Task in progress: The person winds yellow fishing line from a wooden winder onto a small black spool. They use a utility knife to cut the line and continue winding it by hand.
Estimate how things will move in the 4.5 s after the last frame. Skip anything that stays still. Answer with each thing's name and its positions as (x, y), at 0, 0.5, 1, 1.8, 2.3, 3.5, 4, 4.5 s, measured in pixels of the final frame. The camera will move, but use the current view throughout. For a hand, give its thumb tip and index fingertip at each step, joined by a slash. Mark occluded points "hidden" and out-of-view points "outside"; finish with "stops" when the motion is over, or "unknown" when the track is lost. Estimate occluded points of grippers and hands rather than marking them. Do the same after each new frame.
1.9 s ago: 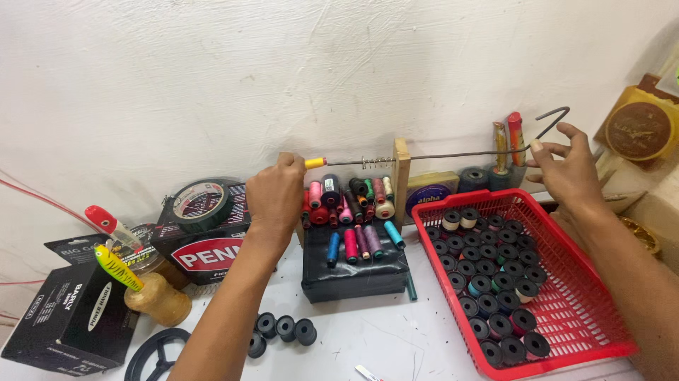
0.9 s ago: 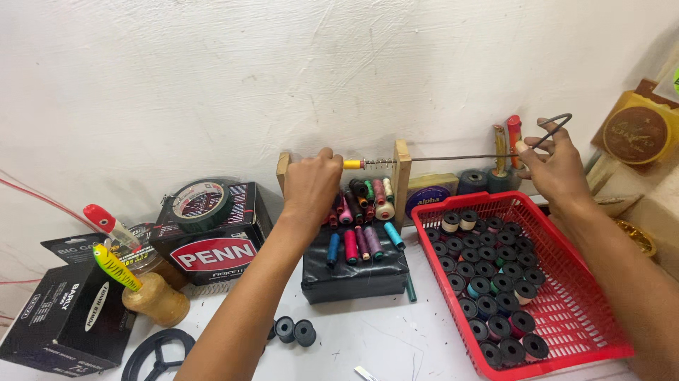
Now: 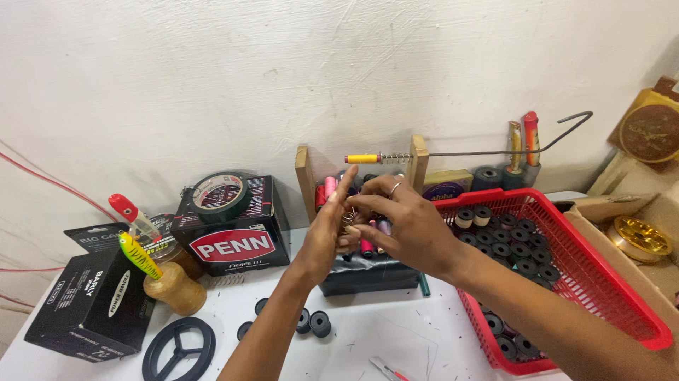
bent metal crank rod: (480, 153) (480, 153) (480, 153) (480, 153) (479, 154) (472, 154) (469, 152) (464, 155)
small metal washer: hidden hidden (371, 264) (348, 198) (341, 161) stops
left hand: (336, 193)/(353, 167) (353, 244)/(364, 186) (378, 264)/(370, 208) (351, 205)/(347, 186) (341, 162)/(334, 151) (345, 160)/(339, 154) (347, 165)/(342, 157) (317, 182)/(311, 170)
right hand: (355, 228)/(350, 204) (356, 251)/(345, 233) (375, 268)/(362, 256) (394, 229)/(391, 200) (544, 146)/(593, 125) (531, 136)/(521, 144) (530, 137)/(519, 142) (526, 139)/(516, 157)

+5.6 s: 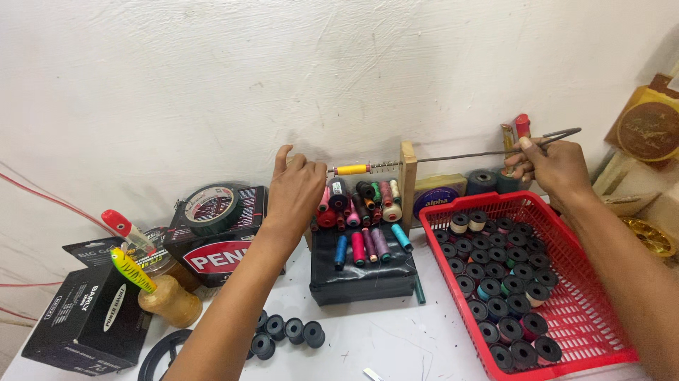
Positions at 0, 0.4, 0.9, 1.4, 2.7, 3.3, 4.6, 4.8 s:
bent metal crank rod: (458, 157) (459, 156) (458, 154) (451, 156) (447, 157) (445, 157) (433, 158) (432, 158)
left hand: (308, 174)/(314, 181) (328, 180)/(327, 175) (330, 186)/(331, 174) (327, 179)/(334, 170) (320, 174)/(328, 181) (320, 176)/(333, 177) (334, 178)/(339, 173) (332, 177)/(338, 175)
right hand: (522, 139)/(513, 151) (523, 136)/(514, 150) (522, 133)/(513, 144) (495, 139)/(489, 152) (490, 139)/(486, 155) (483, 145)/(475, 158) (471, 129)/(471, 154) (468, 129)/(466, 154)

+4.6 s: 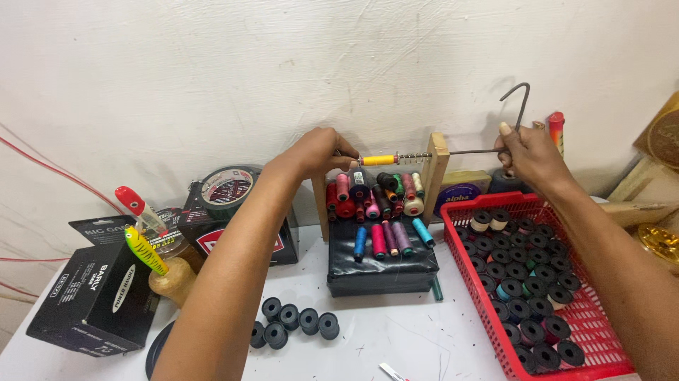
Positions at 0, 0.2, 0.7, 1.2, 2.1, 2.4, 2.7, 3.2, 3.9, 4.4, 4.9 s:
small black spool: (328, 326) (328, 326) (328, 326) (328, 326) (334, 314) (367, 313) (394, 281) (391, 284) stops
left hand: (354, 167)/(359, 162) (353, 166)/(358, 164) (353, 167)/(358, 161) (360, 162)/(361, 150) (316, 320)/(339, 312) (370, 327)/(371, 293) (400, 301)/(390, 266) (393, 302)/(386, 272) (389, 299)/(386, 274) (394, 308)/(387, 272) (387, 302)/(385, 275)
right hand: (501, 124)/(497, 150) (498, 124)/(493, 150) (501, 159)/(487, 148) (517, 173)/(500, 142) (421, 343)/(400, 300) (415, 307)/(404, 286) (421, 266)/(395, 258) (403, 283)/(389, 265) (402, 292)/(388, 272) stops

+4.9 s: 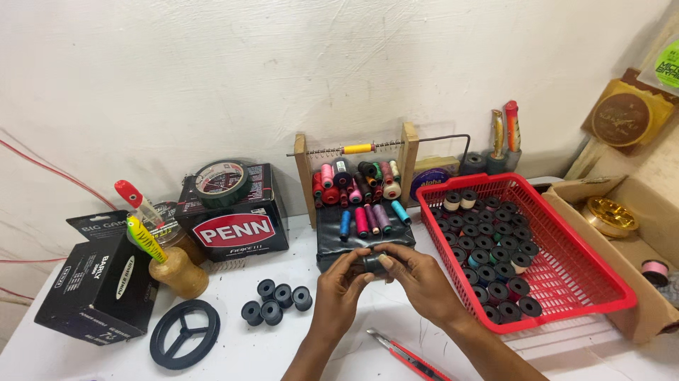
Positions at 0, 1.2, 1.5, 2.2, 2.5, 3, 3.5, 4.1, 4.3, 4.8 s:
small black spool: (376, 261) (358, 257) (362, 251) (375, 259) (380, 263) (388, 282) (377, 270) (378, 263) stops
left hand: (372, 274)/(369, 251) (354, 259)/(357, 243) (360, 260)/(358, 241) (372, 266)/(370, 246) (371, 265)/(376, 249) (376, 275)/(384, 266) (371, 269)/(370, 256) (365, 262)/(372, 250) (367, 262)/(371, 249) (370, 267)/(375, 252)
right hand: (383, 259)/(372, 251) (350, 168)/(354, 172) (363, 202)/(370, 205) (380, 286)/(381, 280) (373, 291)/(375, 292) (387, 262)/(388, 275) (380, 271)/(386, 271) (374, 284)/(394, 286) (392, 284)/(392, 264) (392, 275)/(388, 255)

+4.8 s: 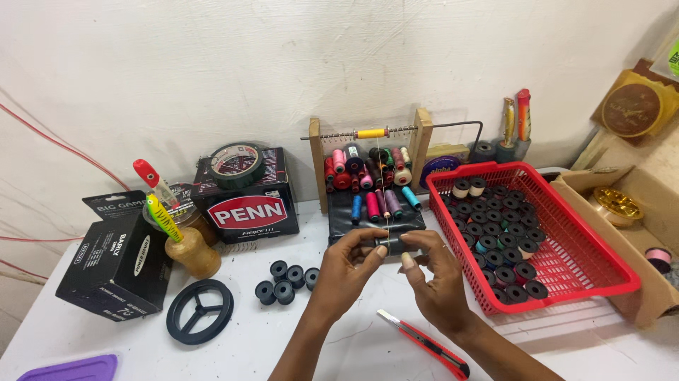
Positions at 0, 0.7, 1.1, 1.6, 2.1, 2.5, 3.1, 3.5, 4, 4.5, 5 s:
left hand: (384, 250)/(389, 236) (390, 254)/(393, 238) (387, 248)/(394, 232) (388, 249)/(401, 250) (388, 251)/(401, 255) (382, 247)/(390, 231) (385, 250)/(392, 234) (385, 253)/(389, 229) (383, 249)/(388, 232) stops
right hand: (406, 258)/(401, 239) (398, 271)/(404, 243) (381, 265)/(410, 228) (383, 266)/(409, 232) (379, 270)/(411, 233) (402, 269)/(412, 259) (393, 266)/(388, 263) (392, 266)/(387, 269) (421, 269)/(416, 236) (406, 255)/(401, 235) (404, 255)/(401, 237)

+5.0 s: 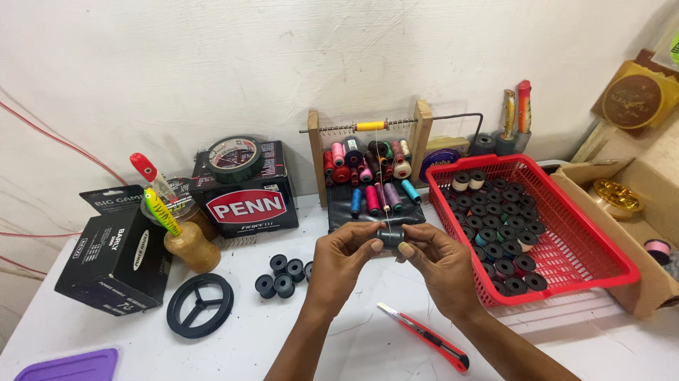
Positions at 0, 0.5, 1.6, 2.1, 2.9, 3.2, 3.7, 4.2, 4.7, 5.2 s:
small black spool: (390, 237) (391, 236) (404, 264) (405, 273) (405, 249) (404, 252) (400, 255) (395, 254) (407, 264) (410, 268)
red utility knife: (425, 334) (425, 334) (425, 334) (425, 334) (425, 334) (425, 334) (425, 334) (444, 307) (482, 283) (476, 278)
left hand: (382, 241)/(384, 225) (380, 235)/(382, 224) (397, 264)/(395, 259) (397, 260)/(399, 264) (408, 265)/(405, 242) (400, 259)/(399, 253) (391, 248)/(392, 246) (384, 243)/(386, 245) (400, 250)/(400, 250) (407, 254)/(404, 254)
right hand: (403, 247)/(399, 229) (406, 236)/(401, 235) (402, 232)/(399, 243) (409, 226)/(394, 231) (410, 264)/(413, 239) (407, 270)/(412, 244) (411, 302)/(418, 290) (437, 313)/(437, 295) (457, 284)/(464, 271) (446, 276)/(451, 268)

